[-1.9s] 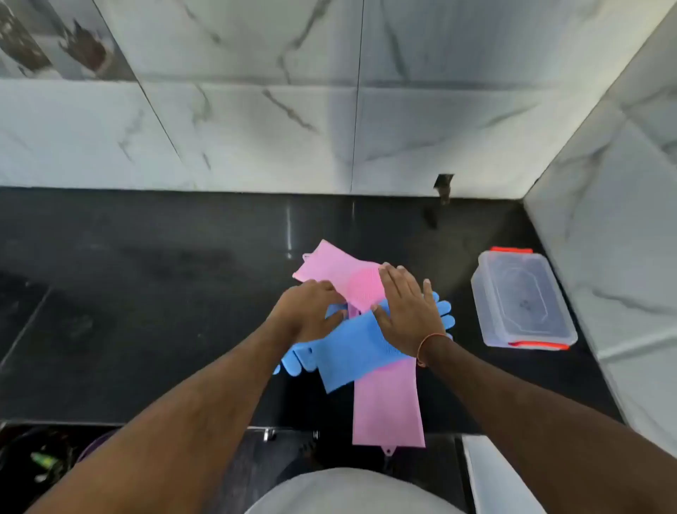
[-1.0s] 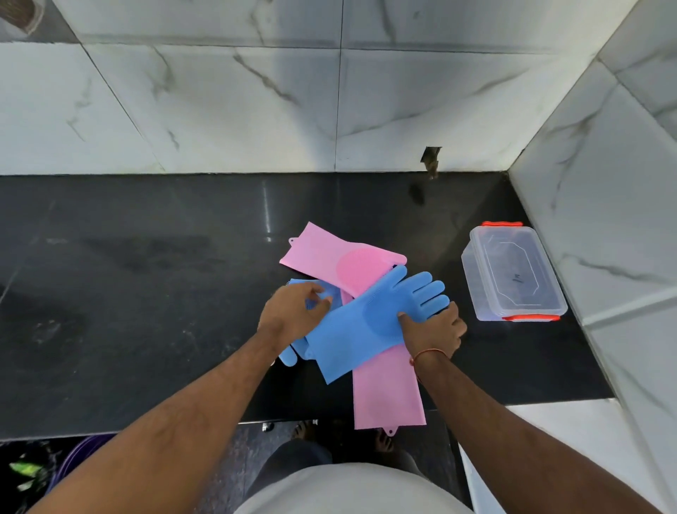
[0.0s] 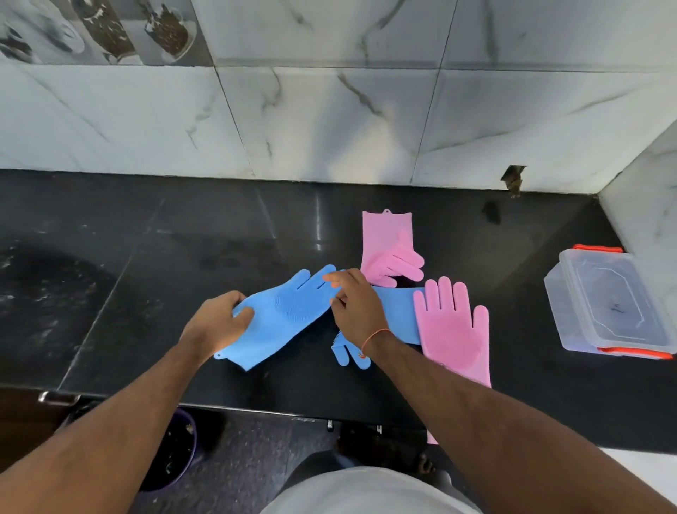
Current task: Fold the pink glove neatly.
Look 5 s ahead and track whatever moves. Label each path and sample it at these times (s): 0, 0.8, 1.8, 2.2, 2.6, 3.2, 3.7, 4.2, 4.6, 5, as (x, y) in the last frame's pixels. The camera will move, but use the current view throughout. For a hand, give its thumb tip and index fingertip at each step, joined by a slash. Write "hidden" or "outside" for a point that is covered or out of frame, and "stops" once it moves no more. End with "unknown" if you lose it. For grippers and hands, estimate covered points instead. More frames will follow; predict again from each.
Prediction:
blue silicone glove: (277, 316) (259, 333) stops
blue silicone glove: (391, 314) (386, 316) (326, 291) (269, 287) stops
pink silicone glove: (455, 344) (455, 344) (455, 344) (451, 350) (436, 339) (428, 336) (410, 338) (418, 339) stops
pink silicone glove: (388, 248) (388, 248) (388, 248) (388, 248) (388, 248) (388, 248) (388, 248) (371, 241) (371, 239) (420, 235)
left hand: (245, 311)/(246, 316) (363, 305)/(365, 296) (339, 286)/(340, 280) (399, 295)/(403, 270) (356, 293)/(367, 264) (397, 301)/(387, 280) (378, 310)/(375, 293) (396, 327)/(392, 294) (394, 321)/(373, 282) (414, 247)/(408, 225)
right hand: (339, 300)/(325, 281) (422, 337)/(418, 307) (378, 315)/(376, 285) (452, 344)/(473, 324) (432, 344)/(450, 310) (441, 333)/(455, 310) (438, 332)/(439, 306) (373, 266)/(386, 251) (371, 253)/(381, 254) (426, 220)/(424, 211)

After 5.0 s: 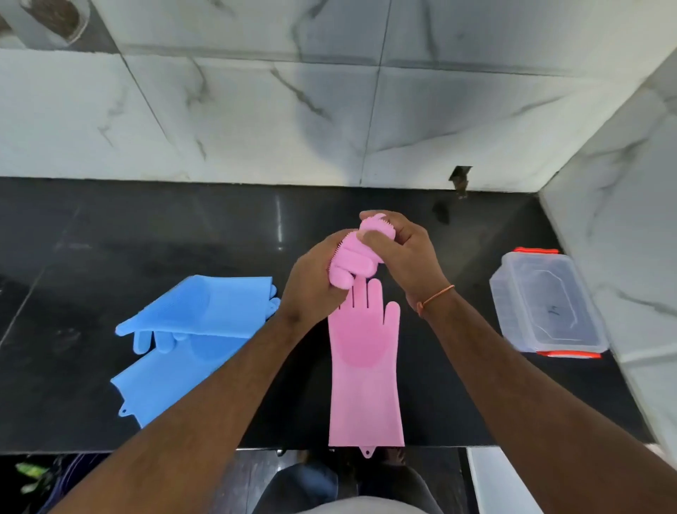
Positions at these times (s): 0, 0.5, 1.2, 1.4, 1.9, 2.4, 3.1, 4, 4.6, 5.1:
pink silicone glove: (358, 252) (438, 230) (498, 348) (476, 357) (435, 332) (434, 344) stops
left hand: (356, 262)/(350, 236) (457, 215)/(460, 231) (387, 353)/(387, 315) (379, 347)/(376, 309) (366, 333)/(358, 297) (368, 332)/(358, 296) (371, 331)/(359, 294) (373, 329)/(361, 294) (396, 327)/(396, 294) (472, 318)/(442, 296)
right hand: (365, 234)/(363, 224) (403, 295)/(441, 234) (504, 312)/(500, 299) (482, 315)/(481, 289) (447, 314)/(457, 302) (457, 367)/(479, 349) (437, 321)/(446, 293) (398, 310)/(403, 282) (447, 371)/(459, 342) (451, 408)/(470, 390)

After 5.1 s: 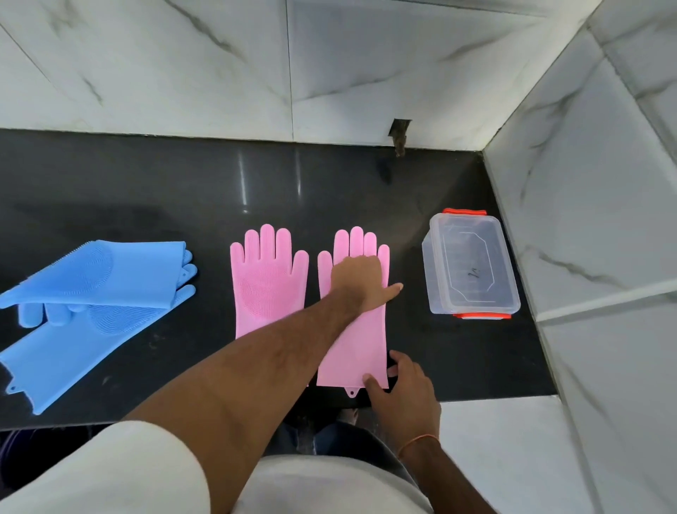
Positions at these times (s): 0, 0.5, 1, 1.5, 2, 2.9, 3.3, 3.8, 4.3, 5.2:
pink silicone glove: (354, 313) (338, 314) (274, 301) (262, 303) (259, 305) (261, 314) (261, 313) (262, 314) stops
left hand: (398, 282)/(372, 260) (358, 261)/(348, 274) (245, 260)/(243, 273) (234, 263)/(236, 277) (231, 264)/(235, 277) (235, 347)/(230, 359) (236, 354)/(234, 361) (243, 361)/(233, 363) (245, 364)/(232, 363) (234, 384)/(240, 379)
right hand: (366, 371)/(390, 353) (354, 373)/(352, 356) (265, 376)/(260, 351) (246, 379)/(245, 361) (243, 376)/(240, 358) (294, 362)/(307, 371) (303, 364)/(307, 373) (302, 363)/(306, 371) (304, 368)/(310, 362) (311, 375)/(304, 367)

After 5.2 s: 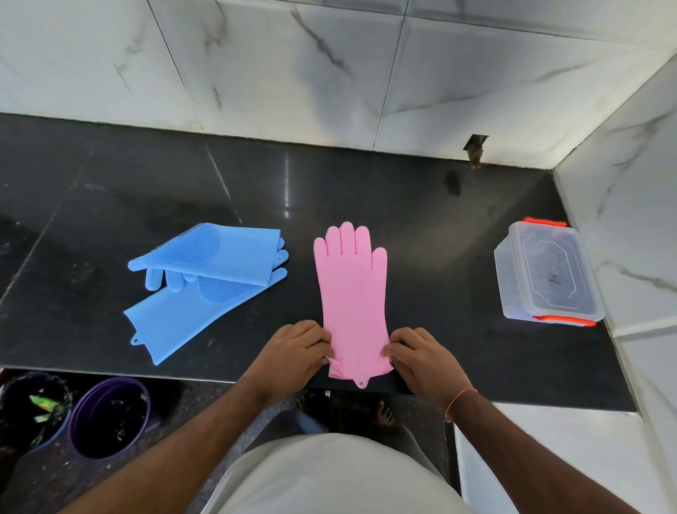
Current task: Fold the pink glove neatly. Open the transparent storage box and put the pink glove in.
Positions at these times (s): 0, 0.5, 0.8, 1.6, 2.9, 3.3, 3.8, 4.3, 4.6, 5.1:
pink silicone glove: (353, 302) (352, 316) (349, 296) (367, 298) stops
transparent storage box with red latches: (547, 273) (547, 273) (547, 273) (547, 273) (558, 283) (534, 271) (488, 278) (484, 281) stops
transparent box lid: (556, 270) (556, 270) (556, 270) (556, 270) (567, 280) (541, 268) (491, 273) (487, 277) stops
left hand: (322, 361)/(328, 356) (319, 350)/(324, 346) (317, 278)/(316, 279) (346, 296)/(347, 261) (556, 251)/(579, 220) (514, 223)/(506, 217) (439, 256)/(438, 276) (423, 262)/(434, 275) (428, 268)/(421, 252) (454, 292)/(445, 284)
right hand: (392, 361)/(386, 352) (396, 357)/(383, 350) (377, 278)/(373, 281) (354, 304)/(360, 272) (562, 321)/(593, 330) (571, 301)/(580, 304) (550, 271)/(535, 278) (553, 278)/(535, 289) (556, 282)/(548, 272) (513, 256)/(507, 255)

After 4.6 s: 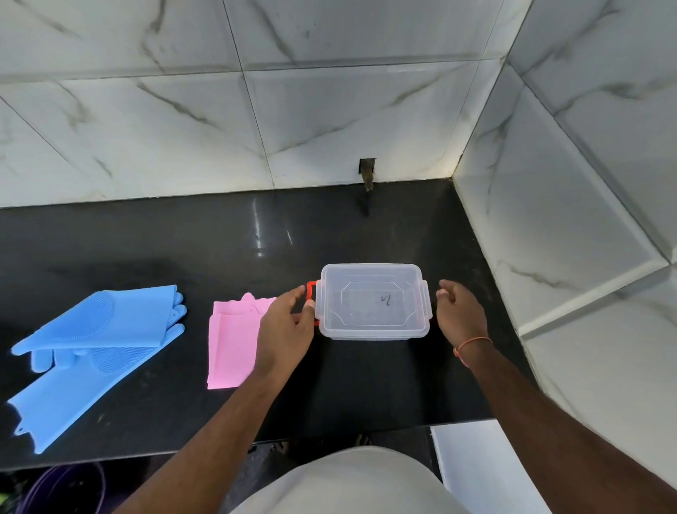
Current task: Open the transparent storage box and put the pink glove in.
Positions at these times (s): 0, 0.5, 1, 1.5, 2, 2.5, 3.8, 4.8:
transparent storage box with red latches: (372, 304) (371, 307) (385, 312) (392, 313) (399, 315) stops
transparent box lid: (373, 300) (370, 302) (384, 308) (393, 309) (400, 310) (403, 309) (359, 281) (476, 317)
left hand: (307, 301)/(304, 285) (332, 322)/(329, 314) (356, 308)/(359, 297) (365, 309)/(350, 298) (371, 305)/(358, 303) (373, 301)/(370, 306) (351, 259)/(342, 240) (372, 327)/(361, 302)
right hand: (444, 292)/(441, 282) (393, 274)/(394, 272) (411, 286)/(412, 288) (420, 286)/(421, 290) (424, 286)/(427, 290) (432, 291)/(432, 293) (398, 307)/(409, 272) (483, 344)/(485, 343)

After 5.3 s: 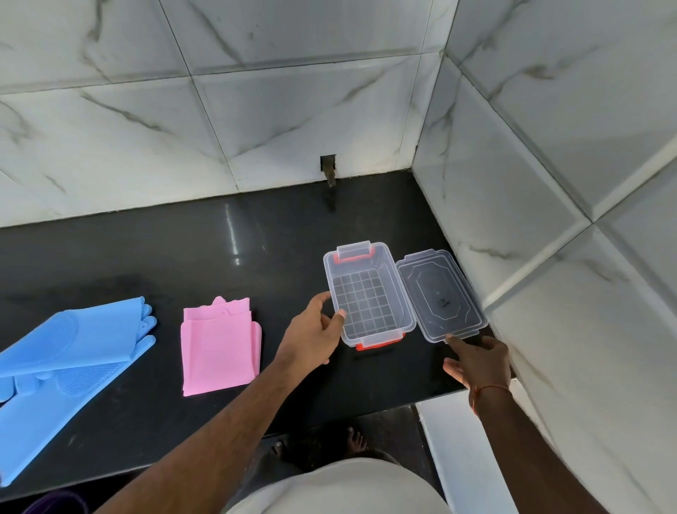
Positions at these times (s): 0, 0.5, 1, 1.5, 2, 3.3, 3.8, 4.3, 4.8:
pink silicone glove: (220, 347) (220, 347) (204, 348) (200, 354) (250, 310) (368, 279) (363, 277) (360, 289) (362, 291)
left hand: (341, 311)/(328, 291) (261, 305)/(265, 280) (219, 332)/(214, 300) (217, 331)/(213, 315) (254, 290)/(268, 278) (375, 249)/(383, 227) (362, 288)/(363, 254) (358, 297)/(360, 273) (352, 299)/(361, 282)
right hand: (445, 337)/(469, 335) (320, 381)/(335, 382) (219, 377)/(232, 380) (206, 370)/(238, 349) (270, 321)/(293, 292) (373, 319)/(403, 312) (363, 299)/(362, 254) (360, 320)/(354, 279) (352, 318)/(353, 283)

